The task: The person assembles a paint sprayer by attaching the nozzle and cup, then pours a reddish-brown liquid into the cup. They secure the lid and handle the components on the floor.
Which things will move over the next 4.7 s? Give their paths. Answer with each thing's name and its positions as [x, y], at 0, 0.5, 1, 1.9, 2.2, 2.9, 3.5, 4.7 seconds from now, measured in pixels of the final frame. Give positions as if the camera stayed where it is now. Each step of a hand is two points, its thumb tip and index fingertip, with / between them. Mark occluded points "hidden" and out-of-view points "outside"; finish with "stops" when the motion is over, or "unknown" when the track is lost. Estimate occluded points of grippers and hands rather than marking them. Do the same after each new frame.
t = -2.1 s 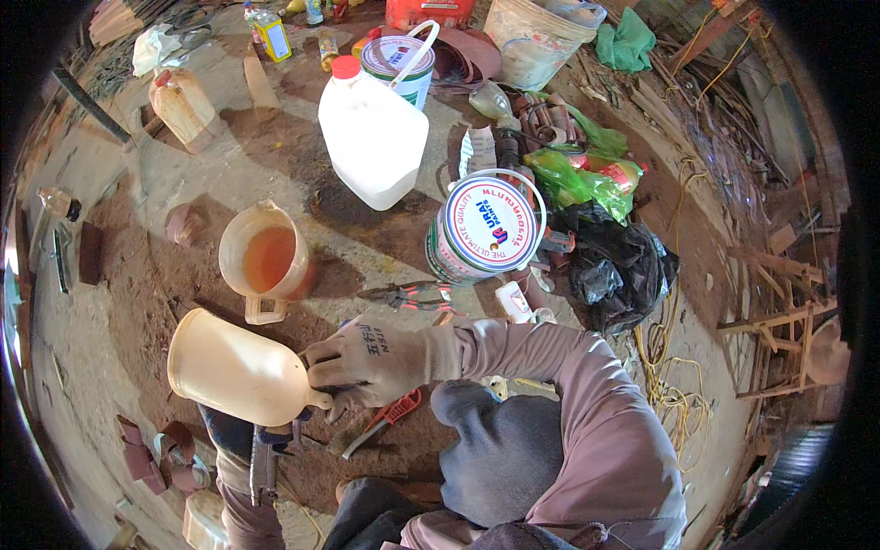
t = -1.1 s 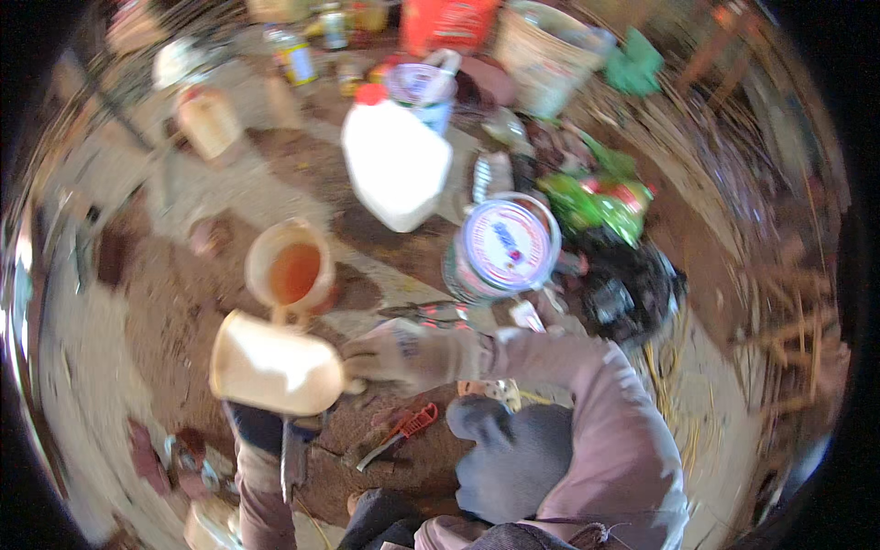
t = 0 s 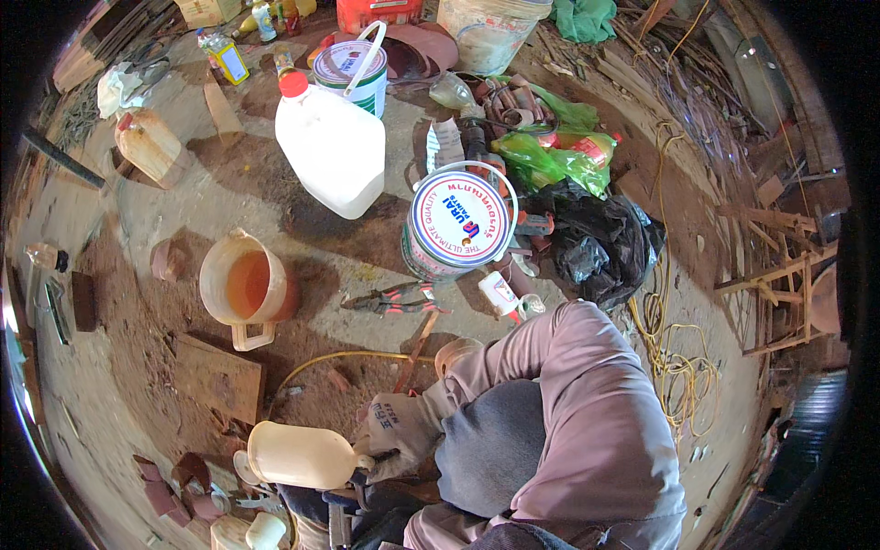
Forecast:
spray gun with attached cream cup: [305, 462] [335, 462] [361, 416] [362, 404] [352, 407] [294, 426] [297, 492] outside
left hand: [278, 449]/[268, 427] [339, 481]/[302, 450] [304, 460]/[309, 443] [304, 454]/[303, 441] [279, 455]/[297, 431] [282, 454]/[272, 441] [315, 509]/[287, 522] [326, 546]/[321, 534]
right hand: [378, 472]/[373, 456] [413, 473]/[406, 455] [423, 438]/[403, 429] [426, 425]/[401, 423] [409, 421]/[383, 408] [296, 467]/[243, 466] [324, 480]/[258, 491] [298, 478]/[291, 479]

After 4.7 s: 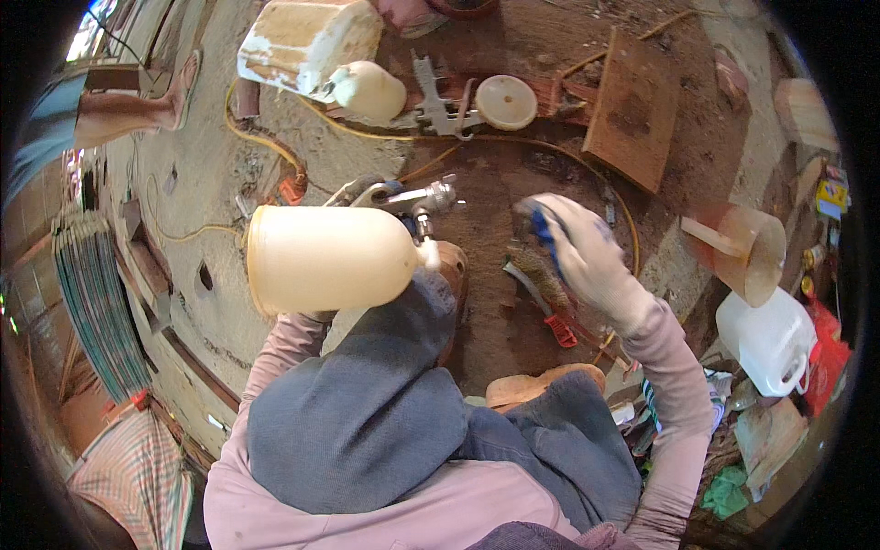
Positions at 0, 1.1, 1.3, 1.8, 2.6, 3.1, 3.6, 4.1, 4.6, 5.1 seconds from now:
spray gun with attached cream cup: [341, 253] [322, 283] [350, 281] [332, 286] stops
metal spray gun body: [433, 102] [433, 102] [433, 102] [446, 117] [277, 181] [308, 126] [370, 161] [418, 137] [403, 148] [403, 158]
cream plastic sprayer cup: [369, 91] [369, 91] [369, 91] [369, 91] [355, 93] [436, 140] [458, 145] [466, 153] [458, 154] [457, 157]
round cream cup lid: [506, 102] [506, 102] [517, 107] [539, 118] [526, 208] stops
left hand: [379, 216]/[395, 201] [304, 283]/[308, 261] [325, 290]/[312, 274] [326, 229]/[298, 172] [274, 194]/[273, 167] [323, 161]/[325, 118] [349, 171]/[358, 156] [415, 177]/[411, 109] [404, 184]/[396, 125] [402, 195]/[399, 146]
right hand: [538, 226]/[529, 204] [496, 162]/[491, 120] [484, 136]/[463, 99] [488, 142]/[458, 125] [353, 95]/[345, 73] [459, 83]/[460, 77] [480, 128]/[488, 119] [489, 148]/[486, 126] [468, 157]/[468, 135] [458, 151]/[458, 142]

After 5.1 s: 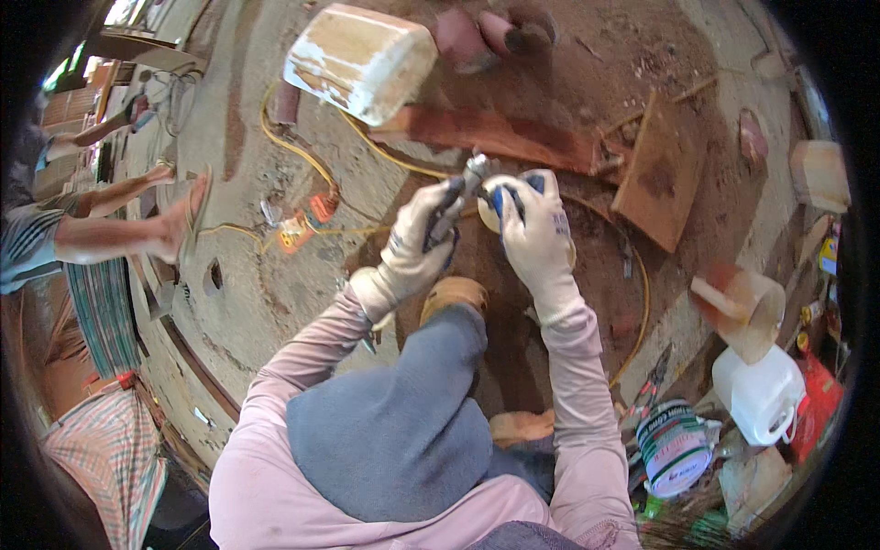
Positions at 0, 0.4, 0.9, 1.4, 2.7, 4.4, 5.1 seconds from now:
right hand: [503, 197]/[504, 189] [488, 206]/[496, 185] [487, 196]/[493, 195] [474, 207]/[486, 186] stops

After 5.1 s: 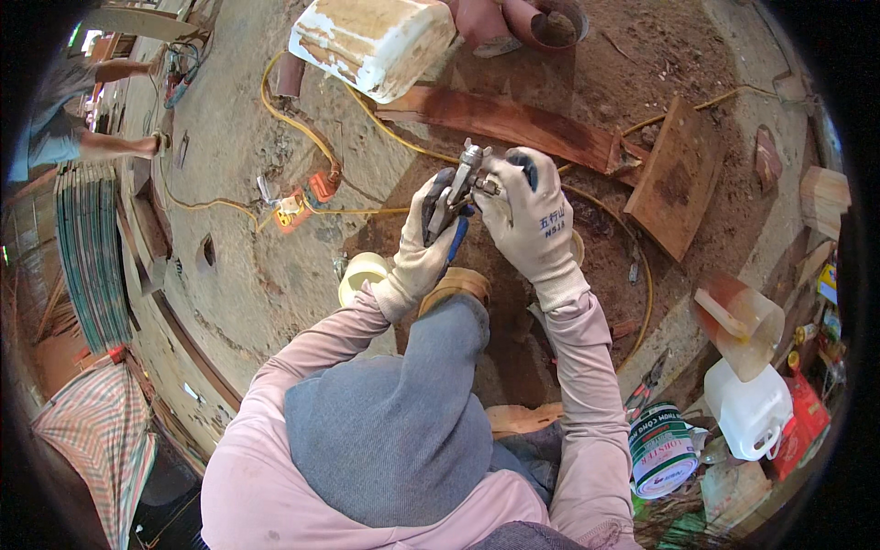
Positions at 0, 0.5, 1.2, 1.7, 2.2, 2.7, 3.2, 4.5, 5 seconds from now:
metal spray gun body: [458, 188] [459, 179] [459, 163] [460, 171] [458, 175] [477, 143] [534, 140] [419, 278] [423, 287]
cream plastic sprayer cup: hidden hidden hidden hidden hidden [518, 189] [513, 239] [432, 208] [431, 213]
left hand: [458, 224]/[444, 174] [460, 212]/[443, 161] [461, 195]/[443, 146] [466, 203]/[451, 157] [461, 207]/[446, 158] [453, 167]/[462, 116] [518, 171]/[536, 119] [428, 209]/[453, 178] [435, 217]/[459, 190]
right hand: [487, 191]/[495, 169] [489, 174]/[498, 164] [493, 158]/[504, 150] [497, 156]/[507, 161] [489, 162]/[503, 165] [499, 202]/[539, 139] [519, 217]/[555, 172] [557, 240]/[570, 202] [538, 240]/[565, 200]

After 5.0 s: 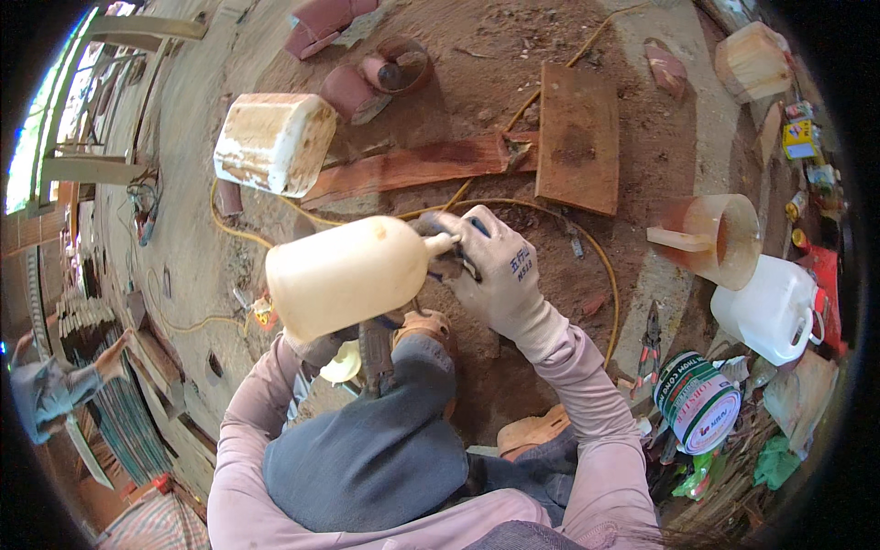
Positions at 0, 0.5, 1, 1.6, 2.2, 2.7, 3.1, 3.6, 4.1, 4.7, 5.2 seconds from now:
metal spray gun body: [375, 341] [380, 354] [366, 366] [382, 360] [431, 339] [421, 348] [380, 380] [379, 394] [369, 357] [404, 377] hidden
cream plastic sprayer cup: [346, 276] [369, 279] [393, 295] [404, 286] [465, 277] [443, 263] [419, 295] [443, 332] [407, 287] [432, 293] [455, 250]
left hand: [361, 279]/[378, 249] [374, 288]/[390, 261] [383, 294]/[398, 249] [413, 303]/[426, 265] [433, 285]/[451, 261] [440, 281]/[464, 258] [400, 262]/[461, 260] [401, 294]/[450, 287] [416, 288]/[440, 261] [481, 284]/[504, 257] [422, 196]/[457, 203]
right hand: [432, 263]/[437, 219] [458, 272]/[465, 249] [469, 324]/[490, 302] [474, 315]/[484, 301] [503, 321]/[508, 304] [489, 301]/[499, 278] [498, 317]/[504, 294] [483, 332]/[498, 313] [483, 295]/[497, 259] [489, 277]/[503, 235] [521, 231]/[522, 211]

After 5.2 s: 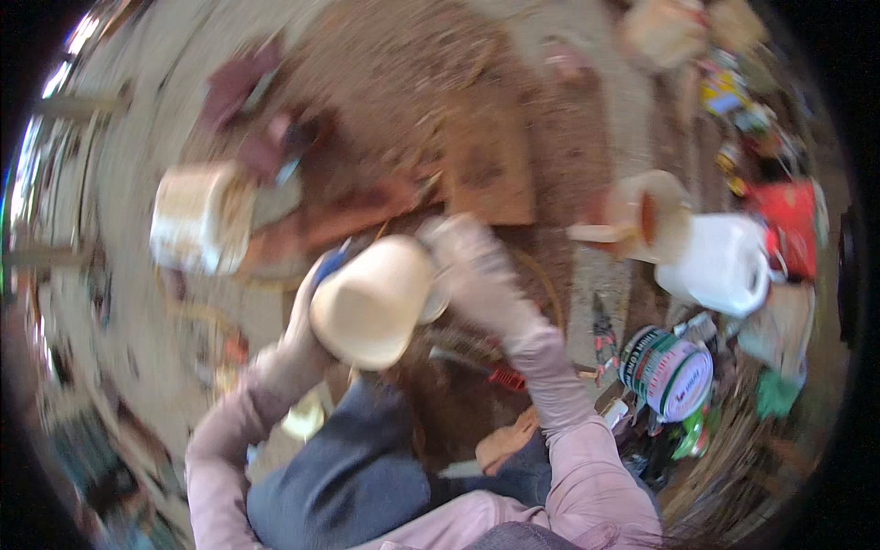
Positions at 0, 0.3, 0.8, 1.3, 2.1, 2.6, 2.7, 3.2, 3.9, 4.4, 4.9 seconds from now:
metal spray gun body: hidden hidden hidden [335, 267] [203, 405] [316, 449] [311, 448] [290, 443] hidden hidden hidden
cream plastic sprayer cup: [374, 300] [397, 313] [404, 271] [385, 275] [150, 389] [255, 442] [255, 439] [259, 432] stops
wire brush with red handle: [478, 366] [478, 366] [478, 366] [478, 366] [478, 366] [478, 366] [478, 366] [478, 366] [472, 344] [472, 340] [545, 312]
small worn paintbrush: hidden hidden [439, 365] [439, 365] [439, 365] [439, 365] [439, 365] [439, 365] hidden hidden [466, 346]
left hand: [338, 253]/[373, 250] [363, 258]/[397, 257] [371, 285]/[357, 252] [347, 288]/[318, 252] [177, 402]/[171, 381] [300, 448]/[297, 441] [305, 449]/[300, 440] [272, 458]/[272, 450] [408, 362]/[389, 357] [437, 342]/[428, 349] [456, 368]/[450, 369]
right hand: [437, 265]/[435, 245] [371, 355]/[357, 296] [369, 306]/[357, 249] [353, 331]/[332, 273] [561, 294]/[547, 248] [578, 352]/[570, 322] [575, 361]/[568, 330] [553, 379]/[555, 351] [514, 369]/[522, 350] [519, 363]/[519, 333] [565, 354]/[578, 337]

